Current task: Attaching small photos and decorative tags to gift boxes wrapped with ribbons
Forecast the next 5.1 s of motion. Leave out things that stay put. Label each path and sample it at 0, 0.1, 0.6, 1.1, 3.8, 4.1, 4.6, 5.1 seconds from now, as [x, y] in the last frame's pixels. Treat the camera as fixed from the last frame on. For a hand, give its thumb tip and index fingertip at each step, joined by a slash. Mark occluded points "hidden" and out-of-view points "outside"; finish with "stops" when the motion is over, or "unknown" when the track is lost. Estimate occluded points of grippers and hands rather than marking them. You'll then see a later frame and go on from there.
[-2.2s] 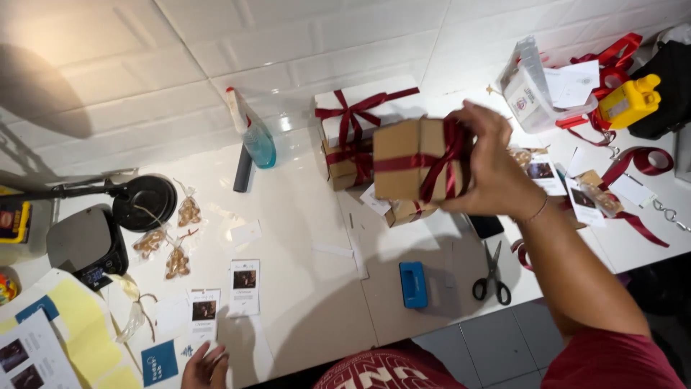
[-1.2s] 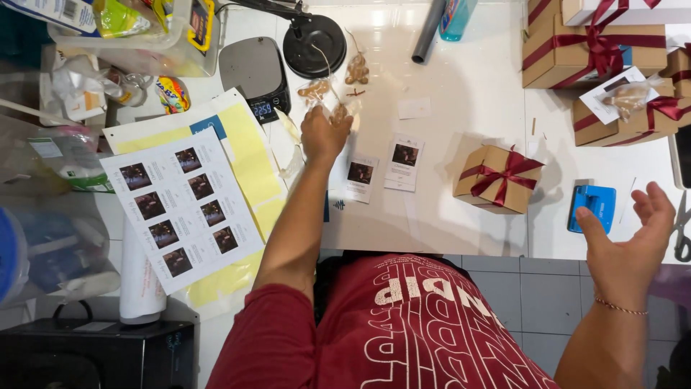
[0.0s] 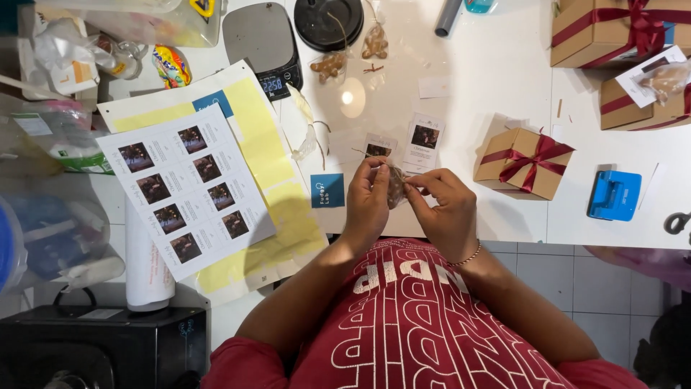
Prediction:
gingerbread cookie in clear bag with twine: [395, 187] [396, 189] [394, 190] [388, 147] [530, 231] [552, 217] [536, 215] [529, 227]
white photo gift tag: hidden hidden hidden hidden hidden outside [571, 210] [557, 208]
left hand: [384, 166]/[392, 164] [387, 170]/[395, 169] [390, 165]/[398, 173] [375, 130]/[379, 143] [542, 211]/[531, 195] [562, 201]/[562, 192] [552, 197]/[549, 199] [545, 201]/[530, 195]
right hand: [405, 184]/[407, 180] [407, 184]/[407, 182] [414, 173]/[410, 177] [400, 153]/[402, 158] outside [671, 208]/[672, 218] [575, 206]/[577, 212] [562, 205]/[558, 210]

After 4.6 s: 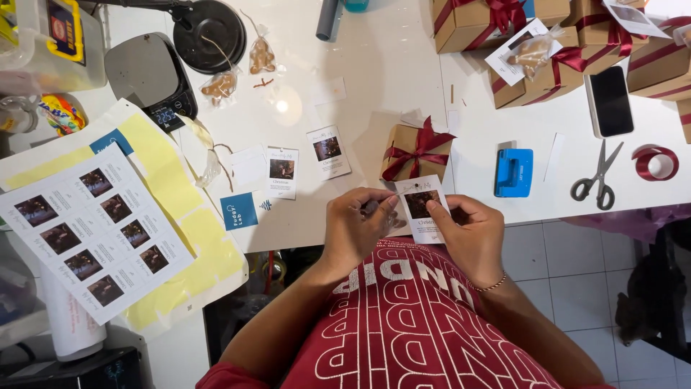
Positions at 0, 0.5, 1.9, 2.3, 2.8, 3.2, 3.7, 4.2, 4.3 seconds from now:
gingerbread cookie in clear bag with twine: [389, 219] [393, 229] [410, 224] [417, 229] [428, 232] [422, 242] [425, 225] [412, 173] [415, 169]
white photo gift tag: [424, 209] [412, 208] [429, 211] [439, 215] [446, 222] [445, 238] [443, 228] [430, 196] [430, 193]
left hand: [401, 200]/[401, 200] [402, 202]/[395, 196] [405, 198]/[401, 200] [412, 202]/[407, 206] [433, 210]/[412, 191] [432, 220]/[423, 213] [431, 211]/[424, 202] [406, 123]/[417, 119] [407, 123]/[418, 120]
right hand: [427, 204]/[429, 210] [415, 204]/[414, 210] [433, 210]/[432, 213] [442, 215]/[444, 217] [447, 221]/[446, 225] [463, 209]/[449, 229] [431, 199]/[430, 198] [441, 168]/[441, 167] [443, 166]/[444, 165]

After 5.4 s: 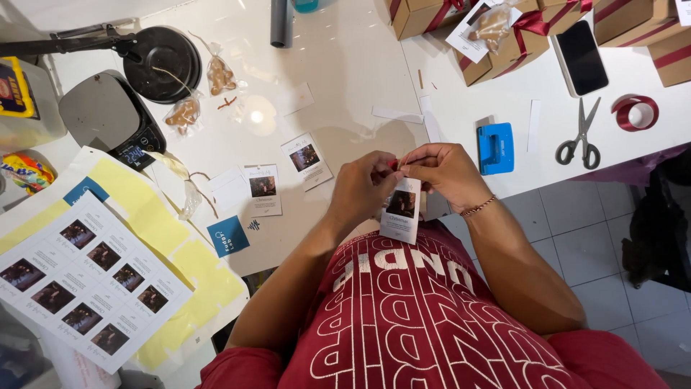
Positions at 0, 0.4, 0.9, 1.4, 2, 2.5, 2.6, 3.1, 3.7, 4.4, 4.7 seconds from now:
small brown gift box with red ribbon: [384, 171] [377, 184] stops
left hand: [399, 178]/[395, 162] [388, 173]/[385, 168] [386, 170]/[386, 165] [382, 162]/[388, 173] [384, 169]/[391, 166] [372, 178]/[380, 174] [370, 183]/[378, 179] [367, 185]/[374, 183] [381, 167]/[388, 172] [385, 168]/[386, 168] [368, 178]/[375, 175]
right hand: [400, 172]/[402, 164] [396, 160]/[394, 154] [405, 166]/[404, 167] [404, 168]/[409, 171] [406, 165]/[404, 162] [397, 164]/[392, 166] [396, 165]/[392, 168] [403, 164]/[401, 169] [402, 166]/[405, 166] [396, 165]/[391, 165] [393, 166]/[386, 165]

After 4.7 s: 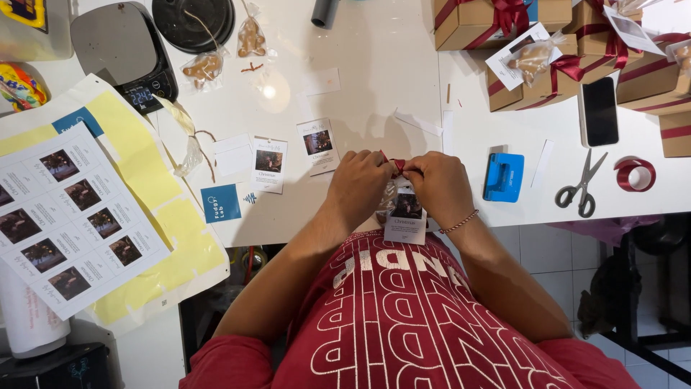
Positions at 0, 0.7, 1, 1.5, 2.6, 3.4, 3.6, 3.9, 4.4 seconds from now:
gingerbread cookie in clear bag with twine: [388, 199] [391, 205] [389, 205] [402, 200] [409, 197] stops
left hand: [381, 178]/[389, 175] [375, 192]/[381, 180] [374, 194]/[379, 181] [386, 185]/[384, 178] [388, 165]/[383, 153] [390, 164]/[393, 158] stops
right hand: [409, 171]/[401, 168] [400, 174]/[398, 172] [392, 175]/[395, 178] [386, 151]/[390, 159] [390, 159]/[402, 155] [394, 167]/[402, 141] [391, 170]/[394, 138] [392, 169]/[396, 136] [396, 173]/[399, 146]

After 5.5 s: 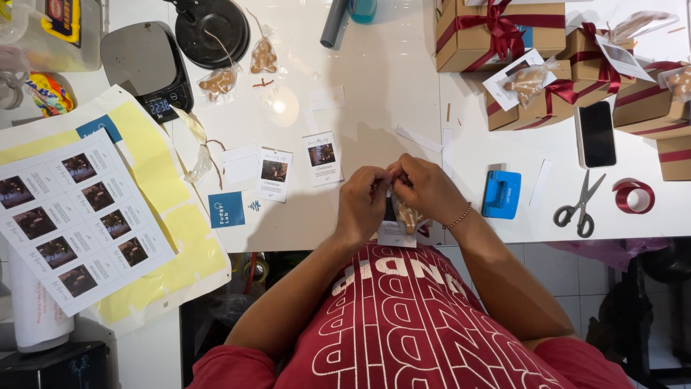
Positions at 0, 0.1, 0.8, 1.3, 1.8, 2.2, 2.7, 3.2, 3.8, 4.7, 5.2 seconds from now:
gingerbread cookie in clear bag with twine: [407, 213] [408, 210] [410, 212] [415, 206] [416, 206] [411, 205] [400, 207] [394, 206] stops
left hand: [385, 178]/[391, 179] [383, 180]/[389, 177] [385, 181]/[390, 180] [382, 185]/[385, 182] [384, 182]/[387, 180] [391, 185]/[394, 183] [377, 193]/[377, 190] [377, 187]/[376, 186] [395, 174]/[386, 163] [395, 178]/[397, 171] [396, 178]/[393, 175]
right hand: [393, 182]/[393, 178] [394, 184]/[396, 179] [392, 180]/[391, 171] [391, 180]/[393, 178] [397, 175]/[395, 177] [407, 177]/[406, 183] [423, 169]/[416, 177] [427, 167]/[419, 175] [402, 170]/[404, 155] stops

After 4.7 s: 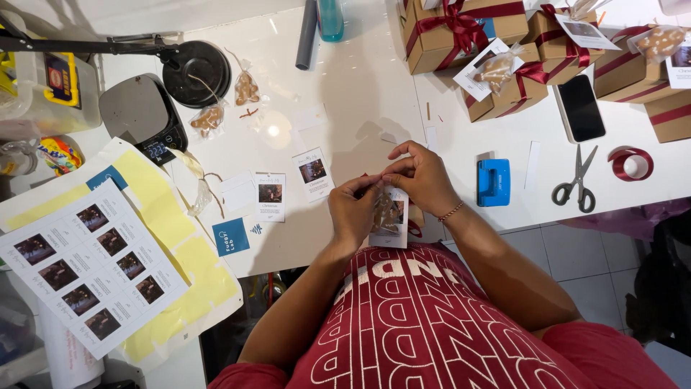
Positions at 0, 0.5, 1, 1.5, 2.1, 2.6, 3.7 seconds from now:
left hand: [381, 183]/[382, 176] [382, 182]/[379, 180] [380, 183]/[377, 184] [379, 183]/[376, 184] [377, 184]/[376, 182] [374, 185]/[374, 184] [373, 191]/[375, 194]
right hand: [381, 179]/[389, 160] [383, 176]/[387, 161] [388, 181]/[381, 181] [384, 179]/[381, 174] [378, 183]/[381, 181] [387, 177]/[387, 177] [407, 170]/[406, 173]

